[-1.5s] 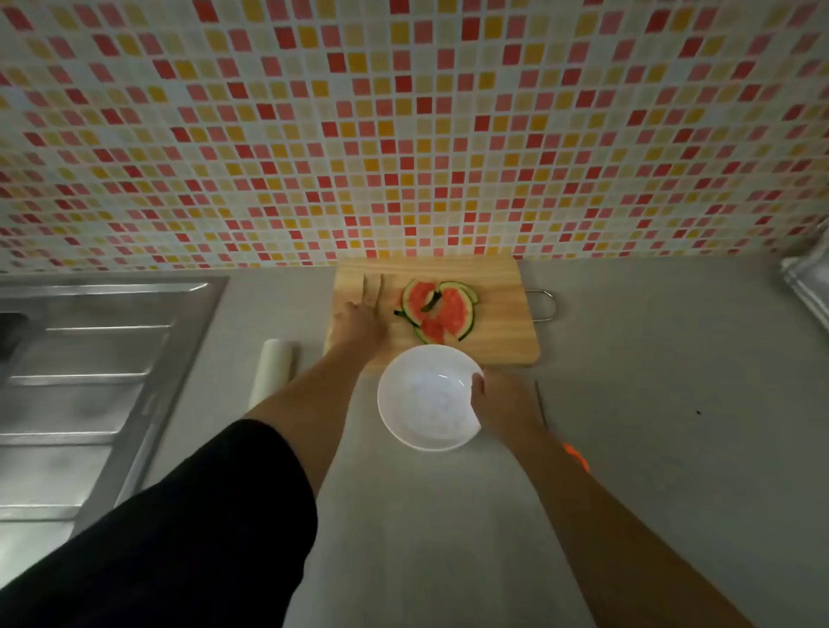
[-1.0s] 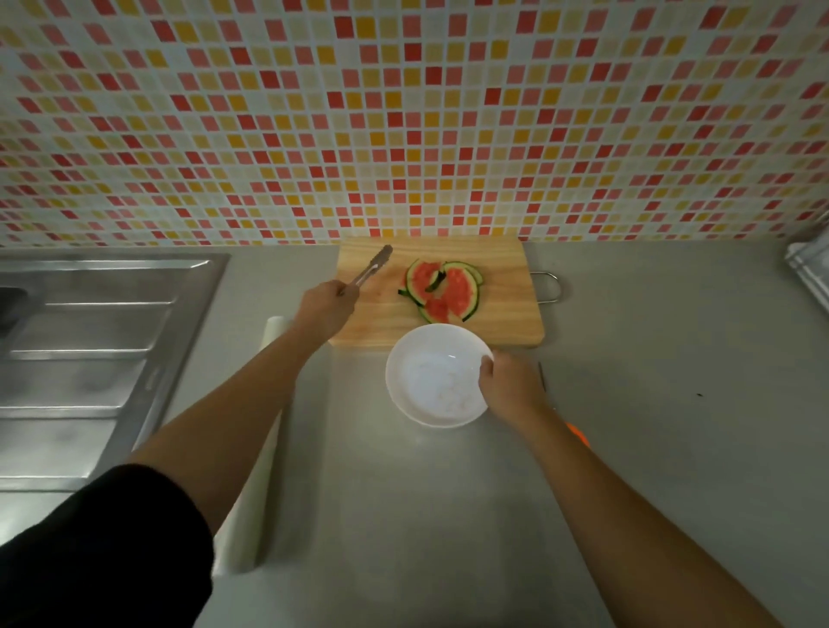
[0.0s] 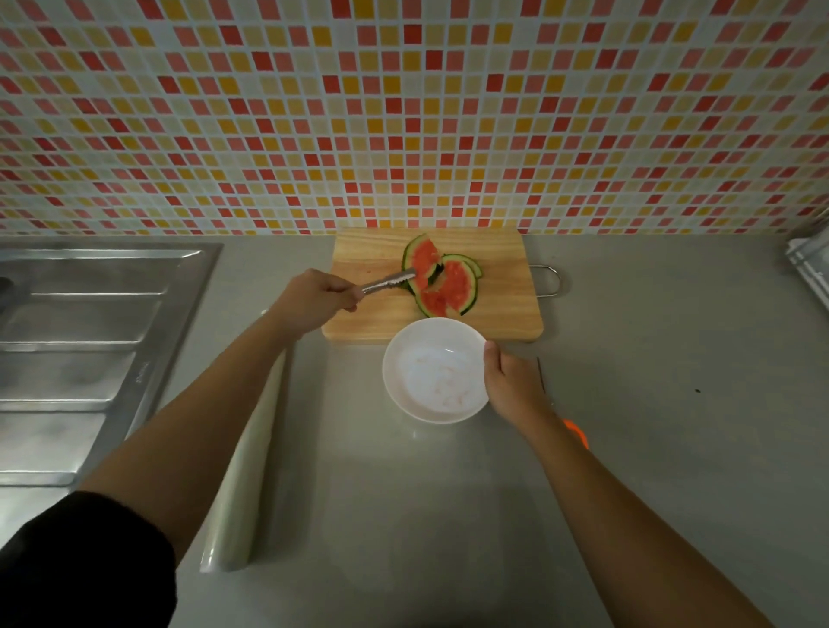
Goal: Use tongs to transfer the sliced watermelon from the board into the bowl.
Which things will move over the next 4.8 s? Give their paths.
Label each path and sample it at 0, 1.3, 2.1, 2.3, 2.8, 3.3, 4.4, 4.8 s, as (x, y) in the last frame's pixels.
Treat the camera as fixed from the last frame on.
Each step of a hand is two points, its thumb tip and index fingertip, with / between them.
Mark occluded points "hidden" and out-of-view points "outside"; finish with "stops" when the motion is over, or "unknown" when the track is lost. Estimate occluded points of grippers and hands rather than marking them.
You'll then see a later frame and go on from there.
metal tongs: (383, 282) (410, 305) (395, 337) (417, 363) (372, 274) (383, 293) (396, 362) (375, 287)
watermelon slice: (420, 258) (422, 374) stops
watermelon slice: (447, 287) (447, 287) (437, 358) (460, 387) stops
watermelon slice: hidden (419, 268) (419, 268) (419, 268) (419, 268) (418, 266) (441, 369) (436, 369)
left hand: (361, 294)/(363, 305) (390, 317)/(382, 325) (371, 331)/(377, 335) (410, 357)/(410, 356) (366, 284)/(361, 279) (358, 323)/(358, 297) (381, 352)/(377, 361) (362, 294)/(357, 302)

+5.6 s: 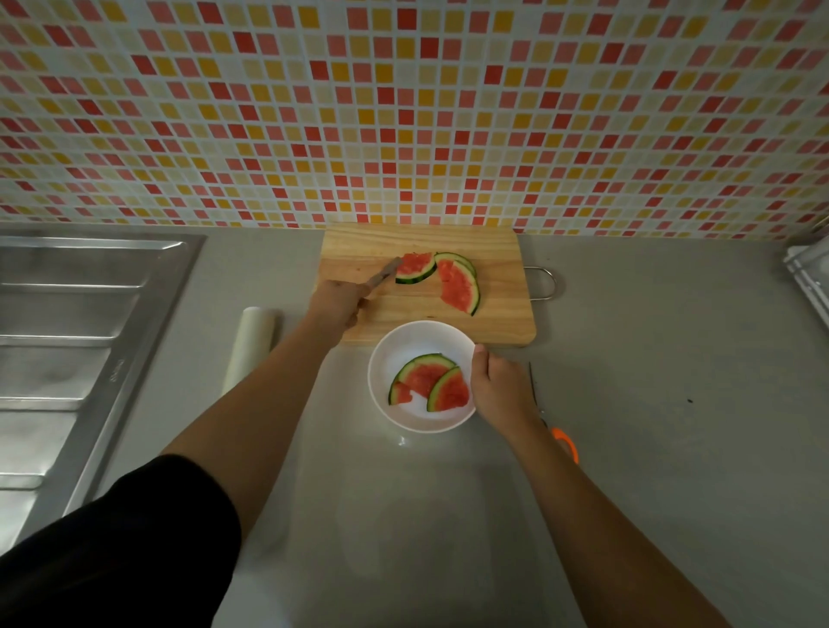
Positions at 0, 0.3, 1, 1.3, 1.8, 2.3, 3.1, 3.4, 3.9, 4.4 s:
metal tongs: (381, 276) (383, 274) (387, 265) (376, 342) (370, 331) (425, 292) (392, 341) (413, 361) (400, 269) (432, 258)
watermelon slice: (416, 267) (426, 262) (424, 244) (425, 343) (411, 366) stops
watermelon slice: (459, 286) (459, 286) (459, 286) (459, 286) (459, 286) (465, 289) (437, 355) (447, 378) (437, 375) (437, 375)
left hand: (367, 290)/(367, 298) (371, 282)/(376, 291) (361, 279)/(366, 284) (339, 339)/(349, 344) (355, 319)/(350, 327) (401, 292)/(396, 302) (359, 325)/(366, 334) (388, 342)/(390, 353) (379, 269)/(382, 261) (417, 270)/(413, 277)

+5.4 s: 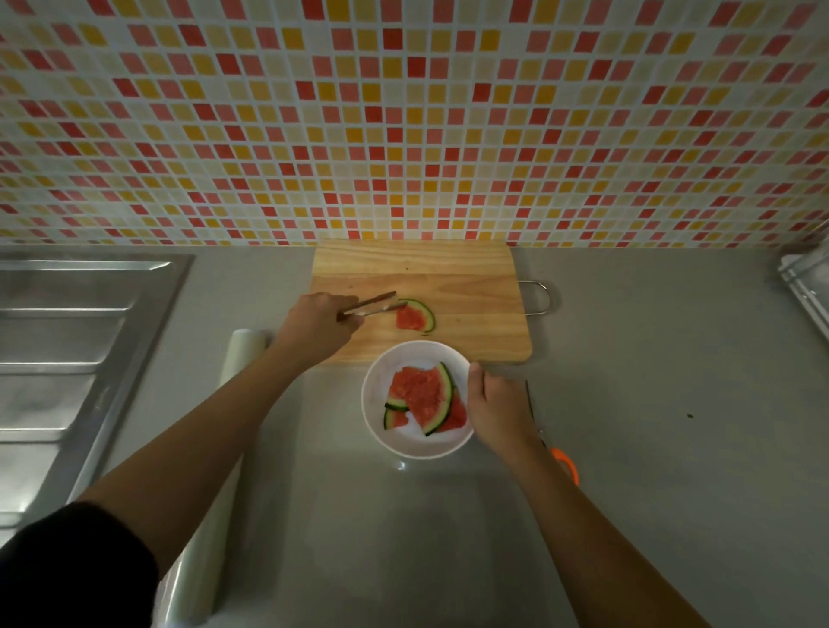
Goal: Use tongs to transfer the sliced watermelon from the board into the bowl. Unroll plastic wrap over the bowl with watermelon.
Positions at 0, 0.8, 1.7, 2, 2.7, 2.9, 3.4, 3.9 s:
metal tongs: (370, 307) (382, 317) (363, 332) (368, 412) (334, 296) (344, 286) (345, 281) (341, 293)
watermelon slice: (414, 316) (413, 304) (408, 315) (416, 403) (409, 432) stops
left hand: (359, 313)/(357, 297) (342, 342)/(360, 315) (335, 348)/(341, 325) (331, 418)/(350, 397) (324, 316)/(320, 313) (342, 309)/(335, 303) (342, 305)/(332, 305) (371, 358)/(378, 373)

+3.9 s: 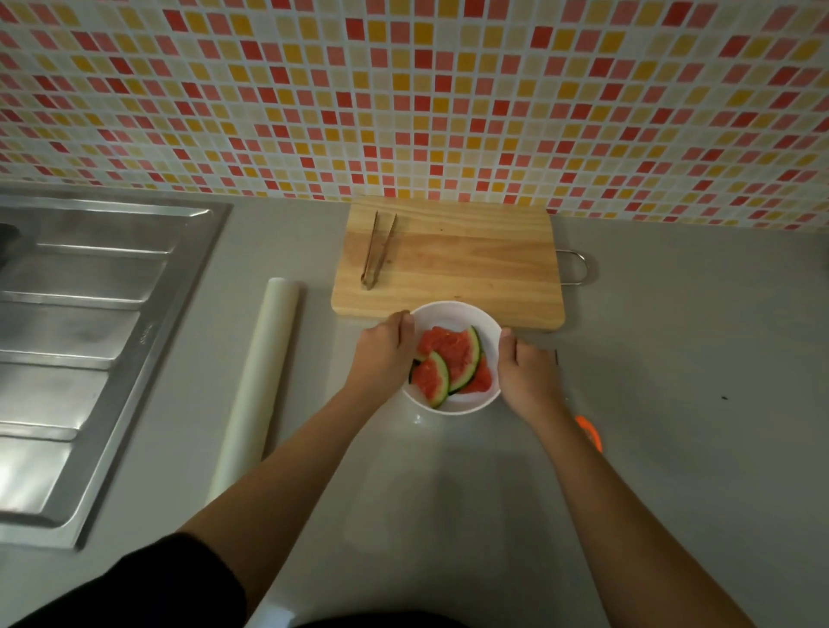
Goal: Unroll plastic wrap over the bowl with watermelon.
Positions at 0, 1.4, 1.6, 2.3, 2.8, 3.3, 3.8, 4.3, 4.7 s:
white bowl: (451, 357) (440, 401) stops
roll of plastic wrap: (254, 395) (181, 424) (157, 423) (87, 381) (91, 382) (95, 373) (132, 373) (129, 389) (165, 405)
left hand: (404, 313)/(409, 330) (258, 376)/(248, 405) (253, 374)/(235, 412) (216, 321)/(240, 333) (219, 315)/(242, 316) (224, 308)/(258, 314) (241, 306)/(273, 307) (258, 311)/(291, 300) (265, 321)/(301, 310)
right hand: (509, 327)/(502, 358) (294, 333)/(302, 331) (293, 343)/(306, 342) (255, 349)/(262, 351) (273, 305)/(280, 307) (272, 302)/(279, 309) (306, 319)/(306, 327) (287, 297)/(302, 328) (324, 298)/(319, 274)

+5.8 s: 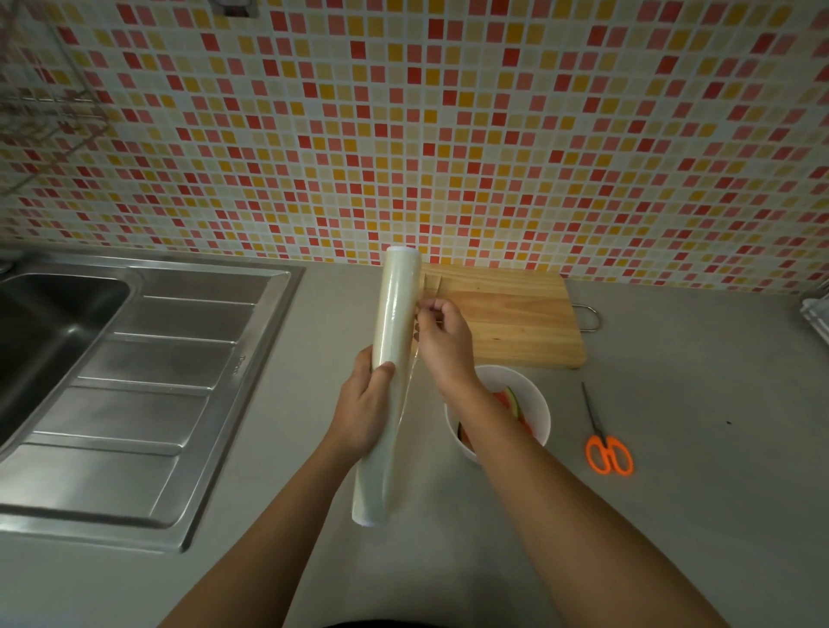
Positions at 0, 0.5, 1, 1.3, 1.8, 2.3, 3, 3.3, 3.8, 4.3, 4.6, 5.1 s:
roll of plastic wrap: (387, 379) (385, 384) (387, 388) (390, 388) (371, 350) (354, 316) (352, 289) (335, 279) (339, 288) (343, 277) (339, 275) (335, 280)
left hand: (386, 361)/(392, 353) (389, 353)/(389, 352) (390, 362)/(390, 354) (391, 359)/(397, 360) (368, 321)/(373, 322) (352, 286)/(354, 287) (347, 260)/(349, 265) (326, 249)/(328, 255) (330, 262)/(333, 261) (335, 249)/(333, 247) (331, 247)/(330, 246) (323, 252)/(319, 249)
right hand: (420, 305)/(415, 304) (419, 293)/(417, 301) (418, 284)/(421, 298) (455, 286)/(443, 300) (483, 275)/(440, 296) (368, 350)/(373, 360) (372, 345)/(375, 352) (389, 347)/(388, 355) (388, 323)/(385, 331) (379, 334)/(386, 332) (386, 331)/(385, 334) (411, 335)/(402, 340)

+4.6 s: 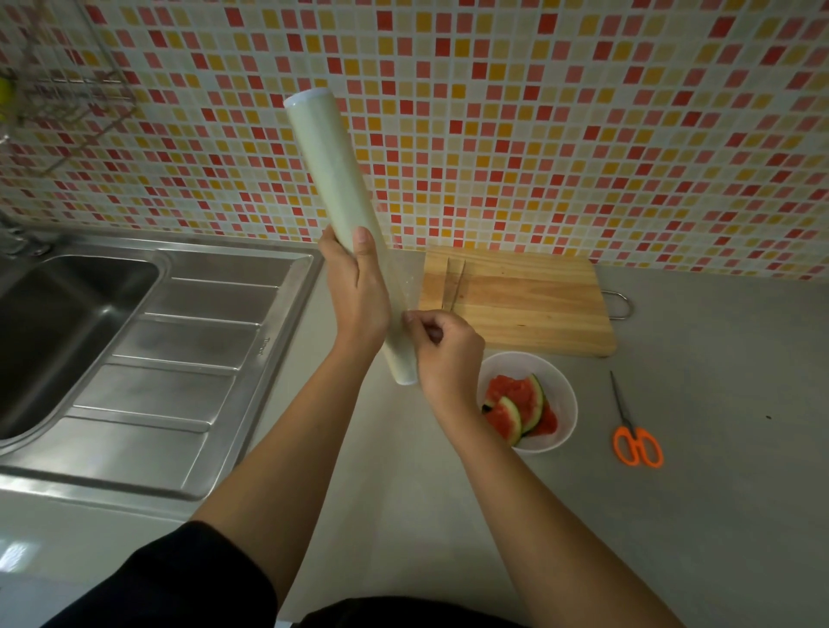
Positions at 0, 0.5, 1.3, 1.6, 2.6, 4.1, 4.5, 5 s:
roll of plastic wrap: (364, 256) (359, 262) (356, 263) (380, 271) (494, 337) (509, 380) (500, 388) (481, 387)
left hand: (356, 228)/(355, 227) (349, 233)/(343, 230) (343, 231)/(339, 231) (361, 221)/(366, 228) (503, 288)/(490, 302) (535, 346)/(515, 352) (521, 339)/(495, 328) (502, 356)/(487, 347)
right hand: (411, 314)/(409, 318) (436, 319)/(427, 324) (427, 339)/(422, 347) (474, 336)/(450, 345) (550, 314)/(504, 342) (592, 362)/(571, 369) (586, 378)/(569, 386) (585, 380)/(568, 390)

